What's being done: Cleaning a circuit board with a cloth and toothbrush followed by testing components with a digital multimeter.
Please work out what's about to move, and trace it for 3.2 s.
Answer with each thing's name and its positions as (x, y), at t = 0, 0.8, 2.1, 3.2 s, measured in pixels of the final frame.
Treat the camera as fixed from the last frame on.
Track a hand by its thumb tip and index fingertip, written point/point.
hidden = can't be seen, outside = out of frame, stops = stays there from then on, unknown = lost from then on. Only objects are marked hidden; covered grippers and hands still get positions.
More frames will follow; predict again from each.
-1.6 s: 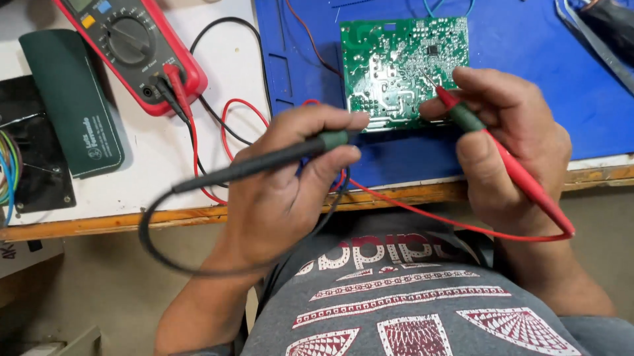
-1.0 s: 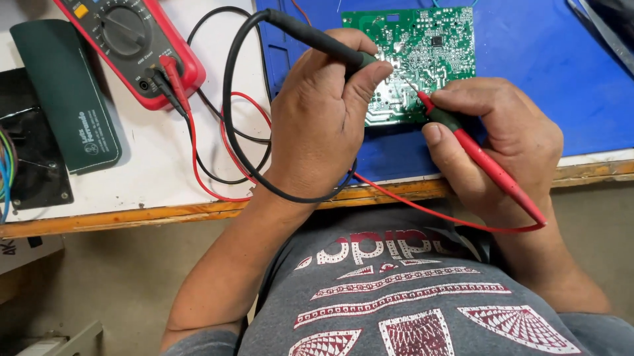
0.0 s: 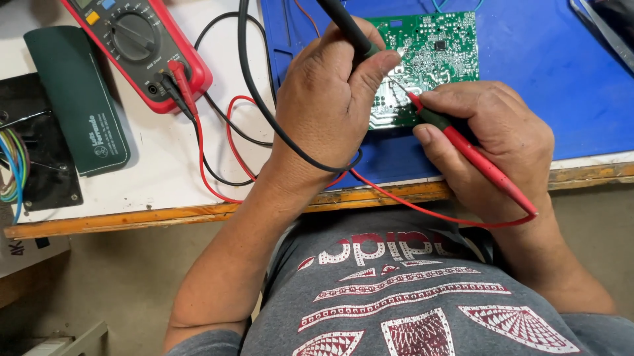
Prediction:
black multimeter probe: (349, 28) (350, 27) (373, 3) (377, 5)
red multimeter probe: (470, 150) (483, 157) (488, 133) (496, 138)
left hand: (391, 54)/(377, 50) (393, 54)/(379, 52) (403, 57)/(383, 50) (404, 61)/(386, 48)
right hand: (420, 126)/(426, 101) (438, 122)/(440, 103) (450, 112)/(453, 93) (454, 113)/(459, 96)

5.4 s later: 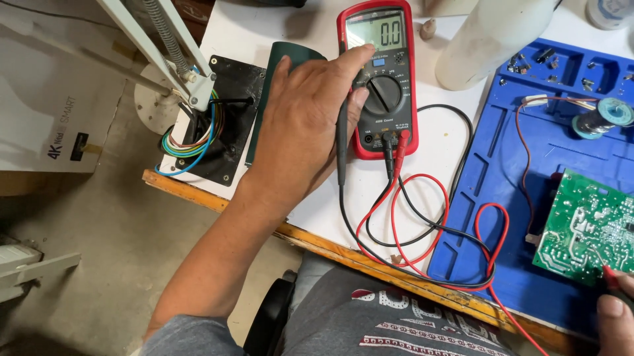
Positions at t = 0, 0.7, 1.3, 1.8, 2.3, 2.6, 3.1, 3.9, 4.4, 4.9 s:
black multimeter probe: (342, 129) (404, 220) (583, 185) (584, 181) (583, 182) (581, 168) (601, 168) (560, 212) (532, 280) (536, 280)
red multimeter probe: (616, 285) (628, 311) outside outside outside outside (632, 311) outside stops
left hand: (359, 95)/(367, 52) (459, 206)/(463, 165) (628, 233)/(587, 217) (623, 228)/(572, 212) (623, 227)/(570, 211) (622, 228)/(564, 218) (625, 227)/(559, 219) outside/(595, 239) (593, 292)/(591, 259) (601, 290)/(594, 259)

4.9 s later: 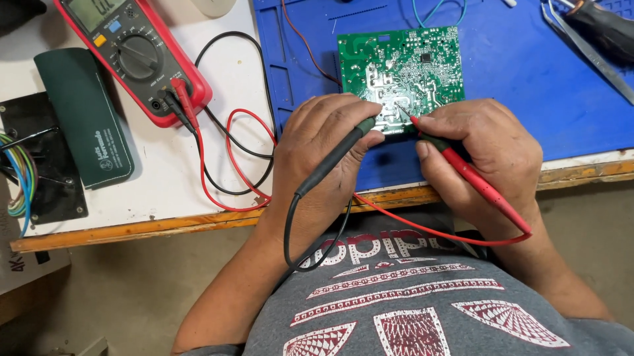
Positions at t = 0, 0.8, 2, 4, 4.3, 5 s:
black multimeter probe: (337, 155) (334, 164) (314, 171) (126, 115) (104, 106) (113, 118)
red multimeter probe: (468, 172) (471, 170) (473, 177) hidden hidden (474, 159)
left hand: (382, 135)/(378, 109) (378, 140)/(374, 113) (362, 146)/(361, 116) (110, 72)/(98, 55) (93, 60)/(85, 48) (101, 72)/(91, 51)

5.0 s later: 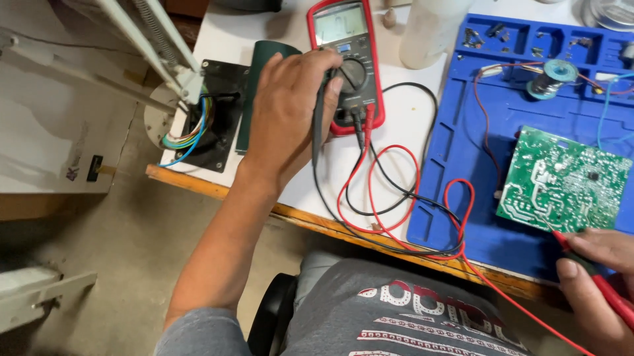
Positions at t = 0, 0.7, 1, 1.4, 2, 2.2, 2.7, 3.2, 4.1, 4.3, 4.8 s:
black multimeter probe: (319, 117) (465, 236) (467, 234) (468, 236) (476, 237) (476, 237) (477, 236) (479, 232) (483, 224) stops
red multimeter probe: (600, 282) (611, 311) (608, 310) (608, 308) (612, 307) (611, 306) (615, 301) (612, 301) (604, 283) stops
left hand: (337, 83)/(339, 66) (529, 248)/(522, 219) (530, 248)/(522, 222) (529, 250)/(520, 225) (535, 246)/(525, 219) (537, 246)/(525, 219) (539, 246)/(530, 218) (542, 241)/(532, 213) (544, 231)/(532, 205) stops
right hand: (564, 263)/(576, 236) (556, 262)/(559, 250) (557, 262)/(557, 248) (555, 259)/(558, 246) (556, 258)/(558, 247) (555, 258)/(557, 246) (566, 250)/(572, 238) (564, 248)/(572, 237) (555, 237)/(571, 224) stops

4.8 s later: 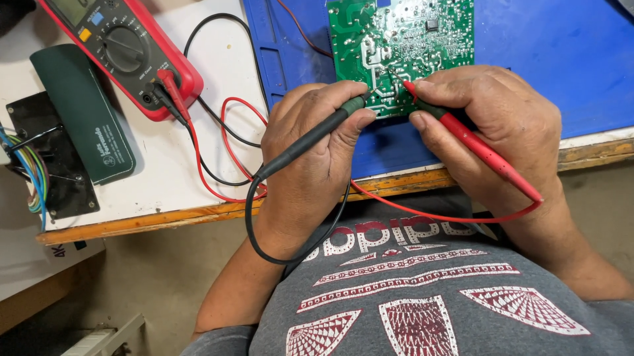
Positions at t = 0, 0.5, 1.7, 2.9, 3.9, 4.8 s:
black multimeter probe: (312, 137) (316, 137) (315, 149) (315, 150) (307, 151) (240, 166)
red multimeter probe: (471, 139) (470, 139) (470, 146) (483, 156) (492, 159) (248, 96)
left hand: (370, 115)/(361, 92) (372, 114)/(363, 90) (370, 120)/(363, 92) (372, 121)/(363, 94) (359, 126)/(357, 93) (256, 125)/(241, 88)
right hand: (414, 112)/(418, 91) (413, 112)/(420, 92) (415, 114)/(421, 92) (429, 118)/(430, 108) (436, 122)/(443, 104) (409, 136)/(406, 7)

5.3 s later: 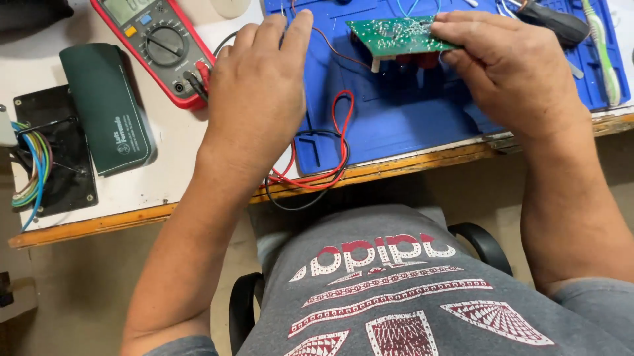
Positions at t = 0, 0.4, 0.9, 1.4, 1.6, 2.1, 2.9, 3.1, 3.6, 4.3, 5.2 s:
green and brown circuit board: (406, 40) (448, 10) (437, 66) (437, 74) stops
black multimeter probe: (273, 96) (275, 67) stops
left hand: (283, 72)/(304, 14) (426, 51)/outside (411, 31)/(432, 7) (412, 44)/(417, 10) (413, 48)/(419, 8) (421, 51)/(419, 23) (415, 46)/(413, 29) (403, 39)/(405, 22) (398, 32)/(395, 20) (399, 23)/(387, 20) (399, 21)/(389, 19)
right hand: (450, 49)/(437, 26) (489, 31)/(469, 22) (455, 106)/(449, 81) (447, 121)/(448, 96) (449, 119)/(448, 99) (450, 115)/(452, 96) (451, 115)/(453, 94) (450, 115)/(454, 95) stops

